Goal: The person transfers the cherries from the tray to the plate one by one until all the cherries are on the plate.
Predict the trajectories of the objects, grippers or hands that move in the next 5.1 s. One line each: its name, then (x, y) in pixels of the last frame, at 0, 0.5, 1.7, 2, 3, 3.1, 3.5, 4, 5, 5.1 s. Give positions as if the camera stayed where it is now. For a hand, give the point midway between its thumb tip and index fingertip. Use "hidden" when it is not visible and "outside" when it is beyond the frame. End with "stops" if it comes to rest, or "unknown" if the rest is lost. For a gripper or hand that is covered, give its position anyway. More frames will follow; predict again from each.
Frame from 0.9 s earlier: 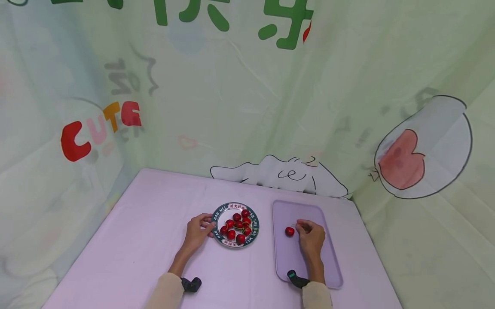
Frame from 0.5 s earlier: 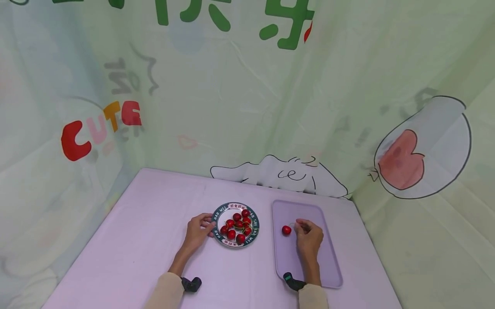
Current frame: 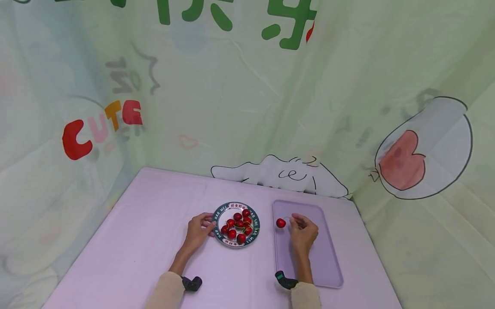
red cherry with stem: (281, 223) (272, 221) (243, 216) (237, 215) (229, 215) stops
right hand: (304, 216) (295, 213) (265, 205) (259, 203) (250, 205) (250, 206) (252, 208) stops

